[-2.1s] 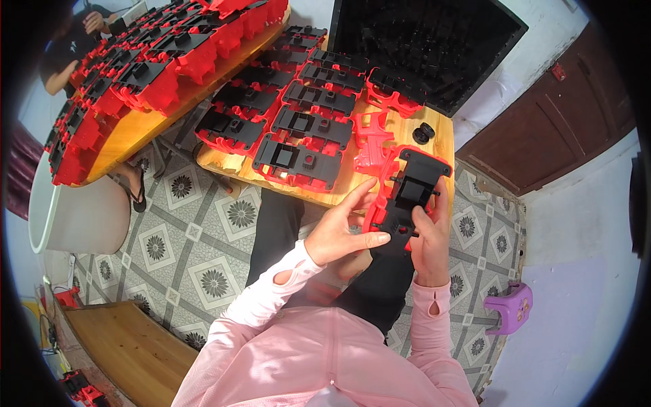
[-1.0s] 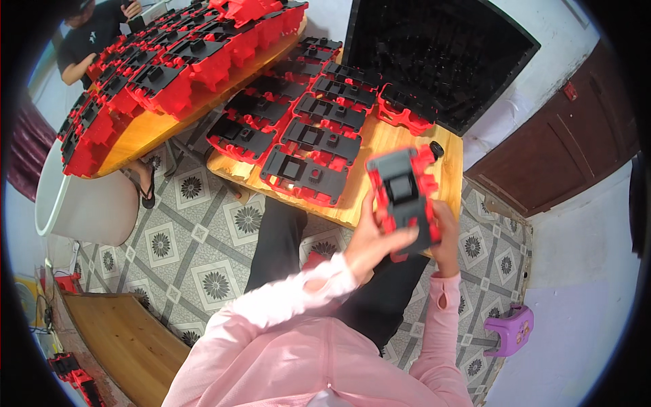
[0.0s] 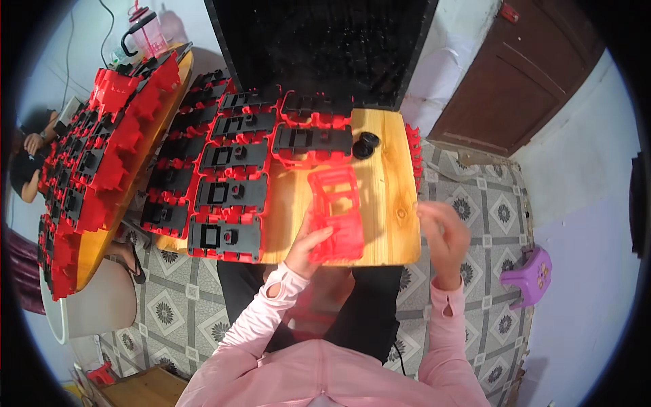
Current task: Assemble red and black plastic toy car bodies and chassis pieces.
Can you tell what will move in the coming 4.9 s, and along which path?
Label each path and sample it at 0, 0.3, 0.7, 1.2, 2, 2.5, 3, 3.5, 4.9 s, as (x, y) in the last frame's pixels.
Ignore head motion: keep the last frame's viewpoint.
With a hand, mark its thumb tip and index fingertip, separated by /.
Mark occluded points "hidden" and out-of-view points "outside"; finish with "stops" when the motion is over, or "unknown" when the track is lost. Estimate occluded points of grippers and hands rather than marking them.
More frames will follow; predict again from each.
red toy car body: (337, 214) (325, 221) (332, 225) (300, 290) (296, 311) (307, 307) (316, 300) (341, 301) (323, 290)
black toy car chassis: hidden hidden hidden (359, 231) (385, 220) (380, 220) (376, 236) (418, 319) (335, 281)
left hand: (330, 232)/(316, 202) (317, 230)/(329, 210) (323, 237)/(333, 202) (274, 287)/(298, 256) (281, 314)/(281, 277) (299, 314)/(290, 275) (305, 308)/(288, 268) (332, 309)/(310, 257) (324, 279)/(310, 237)
right hand: (400, 238)/(399, 223) (377, 85)/(382, 71) (381, 66)/(381, 63) (374, 236)/(384, 223) (395, 218)/(391, 216) (403, 240)/(401, 239) (389, 226)/(382, 214) (421, 336)/(430, 321) (358, 281)/(364, 236)

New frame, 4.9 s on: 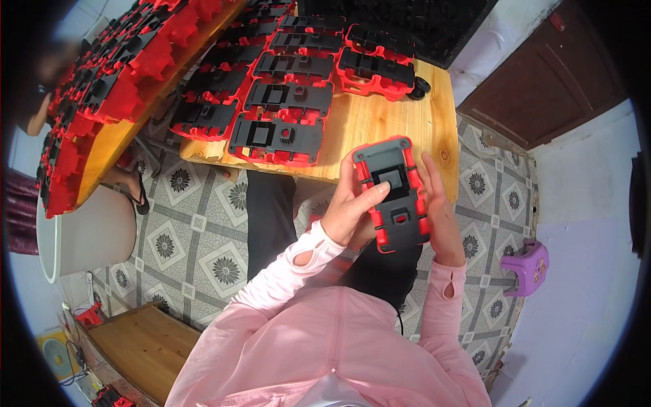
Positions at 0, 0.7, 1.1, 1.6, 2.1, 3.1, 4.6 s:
red toy car body: (390, 195) (407, 193) (416, 171) (327, 154) hidden (44, 208) (33, 179)
black toy car chassis: (392, 195) (404, 193) (417, 173) (360, 197) hidden (36, 207) (28, 178)
left hand: (387, 187)/(370, 148) (377, 158)/(381, 151) (411, 195)/(372, 139) (371, 233)/(267, 156) unknown
right hand: (417, 197)/(420, 160) (420, 222)/(433, 181) (432, 209)/(438, 170) (422, 204)/(412, 132) (422, 124)/(420, 118) (37, 163)/(37, 144) (36, 126)/(40, 111)

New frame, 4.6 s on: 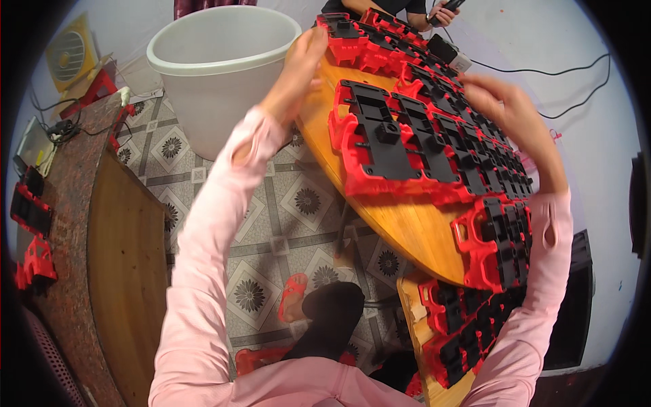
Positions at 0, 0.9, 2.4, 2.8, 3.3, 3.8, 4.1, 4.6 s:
red toy car body: (342, 43) (334, 33) (358, 56) (358, 56) hidden hidden hidden hidden
black toy car chassis: (342, 26) hidden (363, 39) (363, 39) hidden hidden hidden hidden
red and black toy car: (371, 137) (371, 137) (371, 137) (376, 143) (341, 88) stops
red and black toy car: (425, 144) (408, 115) (400, 98) (392, 96) stops
left hand: (330, 38)/(311, 32) (328, 42)/(327, 25) (359, 89)/(336, 51) (381, 189)/(354, 121) (338, 100)/(314, 56) (392, 217)/(375, 182) (428, 371)/(417, 335) (438, 374)/(420, 337)
right hand: (465, 93)/(461, 79) (430, 162)/(423, 132) (430, 127)/(430, 97) (517, 310)/(533, 286) outside outside (439, 380)/(462, 372) (452, 361)/(476, 350)

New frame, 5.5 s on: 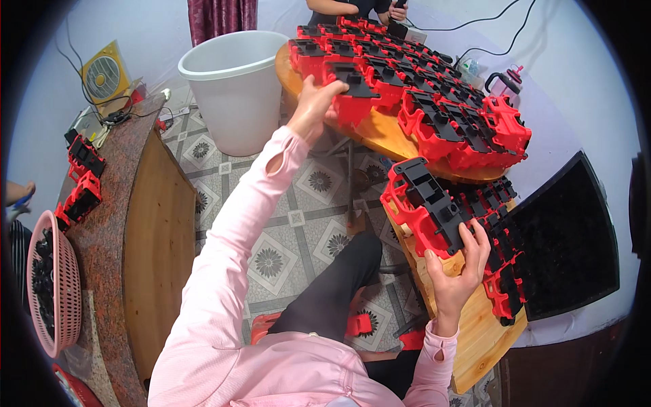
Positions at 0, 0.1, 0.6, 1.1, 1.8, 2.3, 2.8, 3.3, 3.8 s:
red and black toy car: (351, 90) (350, 87) (375, 89) (375, 89) hidden hidden hidden hidden hidden
red and black toy car: (425, 207) (437, 223) (468, 281) (471, 263) stops
stack of red car bodies: hidden hidden hidden hidden (477, 336) (477, 336) (480, 347) (521, 383) (487, 350)
left hand: (346, 89)/(324, 76) (356, 83)/(329, 75) (392, 189)/(380, 158) (446, 329)/(458, 323) (455, 349)/(467, 343) (458, 351)/(463, 342) (455, 351)/(464, 346) (480, 340)/(503, 308) (553, 208)/(544, 179)
right hand: (434, 255)/(465, 227) (443, 269)/(475, 246) (459, 308)/(484, 299) (503, 332)/(512, 331) (450, 370)/(453, 374) (481, 331)/(502, 332) (477, 343)/(492, 345) (512, 386)/(533, 378) (476, 377)/(497, 353)

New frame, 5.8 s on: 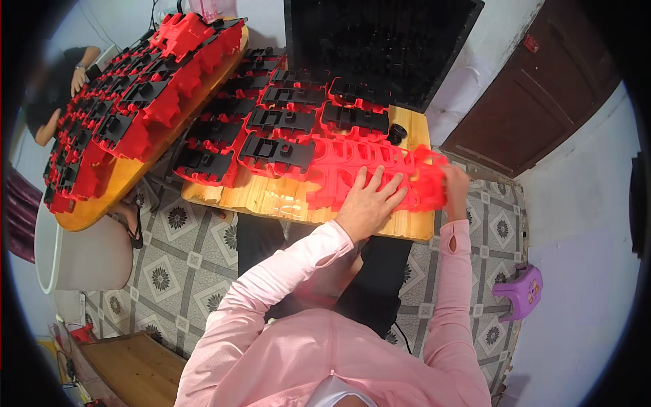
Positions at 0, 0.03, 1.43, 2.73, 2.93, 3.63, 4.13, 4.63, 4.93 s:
red toy car body: (429, 178) (436, 177) (270, 127) (150, 50) (137, 27) hidden hidden hidden (49, 108)
smartphone in red case: hidden hidden hidden (216, 33) (209, 17) hidden hidden hidden hidden
left hand: (391, 209)/(402, 186) (391, 208)/(402, 184) (230, 124)/(271, 93) (111, 50)/(166, 73) (100, 35)/(162, 43) unknown
right hand: (440, 165)/(435, 162) (447, 165)/(444, 161) outside (216, 20)/(221, 20) (216, 1)/(222, 1) unknown

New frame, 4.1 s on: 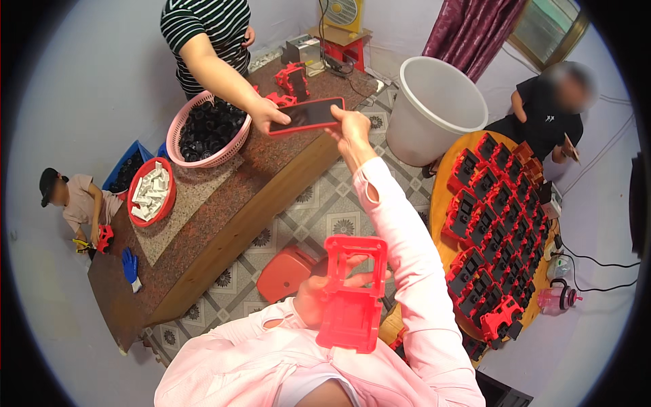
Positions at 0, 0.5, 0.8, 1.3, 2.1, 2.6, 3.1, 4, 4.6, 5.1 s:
red toy car body: (352, 293) (380, 307) (441, 330) (440, 368) (404, 350) (374, 324) (353, 330) (347, 345) (353, 347) (354, 346)
black toy car chassis: hidden hidden hidden hidden hidden hidden outside (359, 402) (353, 360) (352, 356)
left hand: (326, 280)/(374, 258) (381, 272)/(417, 272) (453, 305)/(465, 316) (461, 349)/(456, 364) (418, 341)/(426, 355) (390, 313)/(395, 326) (367, 324)/(370, 334) (364, 337)/(362, 348) (370, 347)/(376, 347) (369, 346)/(377, 346)
right hand: (332, 104)/(333, 110) (419, 207)/(408, 199) (394, 346)/(392, 336) outside outside outside outside (352, 401)/(358, 405) (336, 359)/(347, 363) (338, 354)/(347, 358)

